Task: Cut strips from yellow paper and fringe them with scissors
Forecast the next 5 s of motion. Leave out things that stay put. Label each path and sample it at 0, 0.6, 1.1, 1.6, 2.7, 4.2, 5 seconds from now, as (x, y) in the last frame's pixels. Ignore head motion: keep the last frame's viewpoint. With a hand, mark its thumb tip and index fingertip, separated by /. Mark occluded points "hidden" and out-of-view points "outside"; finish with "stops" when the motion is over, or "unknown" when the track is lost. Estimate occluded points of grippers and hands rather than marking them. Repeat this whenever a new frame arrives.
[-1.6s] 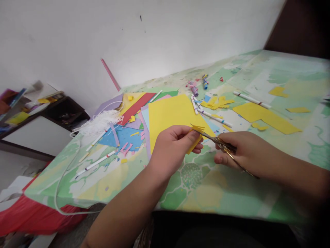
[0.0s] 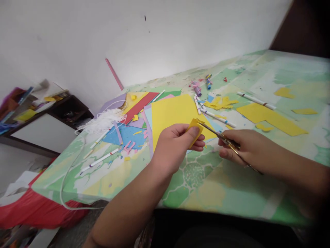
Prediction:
yellow paper strip with fringed edge: (196, 131) (200, 131) (202, 131) (202, 130) (203, 128) stops
left hand: (203, 125)/(203, 134) (207, 131)/(208, 138) (210, 132)/(209, 141) (211, 131)/(210, 138) (209, 131)/(210, 139) (208, 131)/(211, 142) (206, 131)/(211, 140)
right hand: (212, 151)/(225, 151) (211, 156)/(226, 156) (212, 158)/(230, 158) (210, 155)/(231, 156) (212, 156)/(231, 156) (213, 157)/(230, 154) (213, 155)/(234, 154)

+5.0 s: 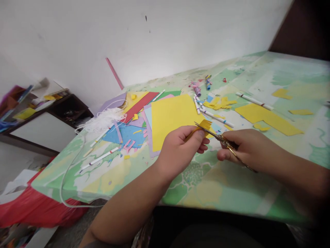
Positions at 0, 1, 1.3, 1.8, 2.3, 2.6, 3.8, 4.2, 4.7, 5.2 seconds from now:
yellow paper strip with fringed edge: (203, 127) (203, 127) (202, 126) (200, 125) (199, 124) (202, 125) (198, 123) (201, 123) (200, 124) (197, 123)
left hand: (204, 130)/(209, 139) (203, 130)/(207, 140) (203, 130)/(205, 138) (203, 131)/(205, 140) (200, 129)/(204, 138) (202, 130)/(206, 140) (199, 128)/(203, 138) (201, 129)/(206, 141) (201, 130)/(205, 141) (198, 128)/(202, 138)

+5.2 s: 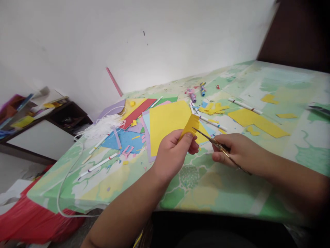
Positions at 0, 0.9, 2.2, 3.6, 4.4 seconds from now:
left hand: (192, 132)/(196, 141) (193, 136)/(196, 145) (190, 133)/(194, 142) (193, 135)/(196, 142) (194, 138)/(197, 150)

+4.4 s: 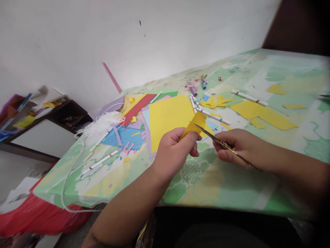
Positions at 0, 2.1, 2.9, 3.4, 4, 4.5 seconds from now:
yellow paper strip with fringed edge: (194, 126) (212, 148) (183, 122) (187, 123) (188, 124) (189, 124)
left hand: (196, 133)/(199, 145) (215, 139)/(213, 147) (186, 123)/(188, 132) (189, 125)/(190, 133) (189, 125)/(190, 135) (188, 126)/(189, 136)

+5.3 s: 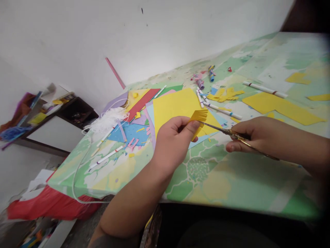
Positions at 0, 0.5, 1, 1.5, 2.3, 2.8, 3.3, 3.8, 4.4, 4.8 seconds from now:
gold-handled scissors: (234, 135) (240, 124) (235, 127) (230, 135) (231, 137) (231, 138) (230, 138) (230, 137) (232, 139) (232, 139)
yellow paper strip with fringed edge: (199, 119) (198, 122) (200, 120) (194, 121) (202, 118) (207, 122) stops
left hand: (199, 120)/(197, 128) (197, 120)/(201, 124) (199, 119)/(194, 120) (196, 117)/(189, 113) (205, 122)/(204, 125) (211, 126)/(210, 129) (212, 126)/(210, 129) (212, 127)/(210, 130) (210, 124)/(208, 128) (212, 125)/(209, 131)
right hand: (220, 148)/(245, 146) (232, 136)/(243, 141) (222, 137)/(229, 139) (218, 146)/(232, 147) (218, 146)/(234, 148) (216, 148)/(233, 148) (217, 150)/(238, 149) stops

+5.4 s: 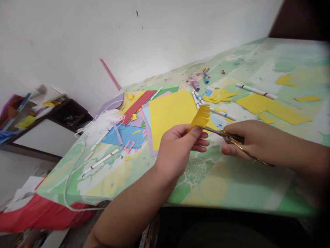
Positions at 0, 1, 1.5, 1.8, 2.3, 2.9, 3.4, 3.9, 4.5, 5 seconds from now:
yellow paper strip with fringed edge: (201, 118) (205, 120) (204, 120) (207, 122) (207, 122) (207, 120) (208, 119) (206, 118) (205, 115) (209, 118)
left hand: (204, 125)/(204, 132) (208, 128)/(207, 134) (209, 129)/(211, 138) (211, 131)/(214, 139) (211, 132)/(215, 141) (206, 129)/(212, 139) (208, 130)/(213, 140) (205, 129)/(210, 138) (201, 128)/(206, 136) (204, 130)/(210, 138)

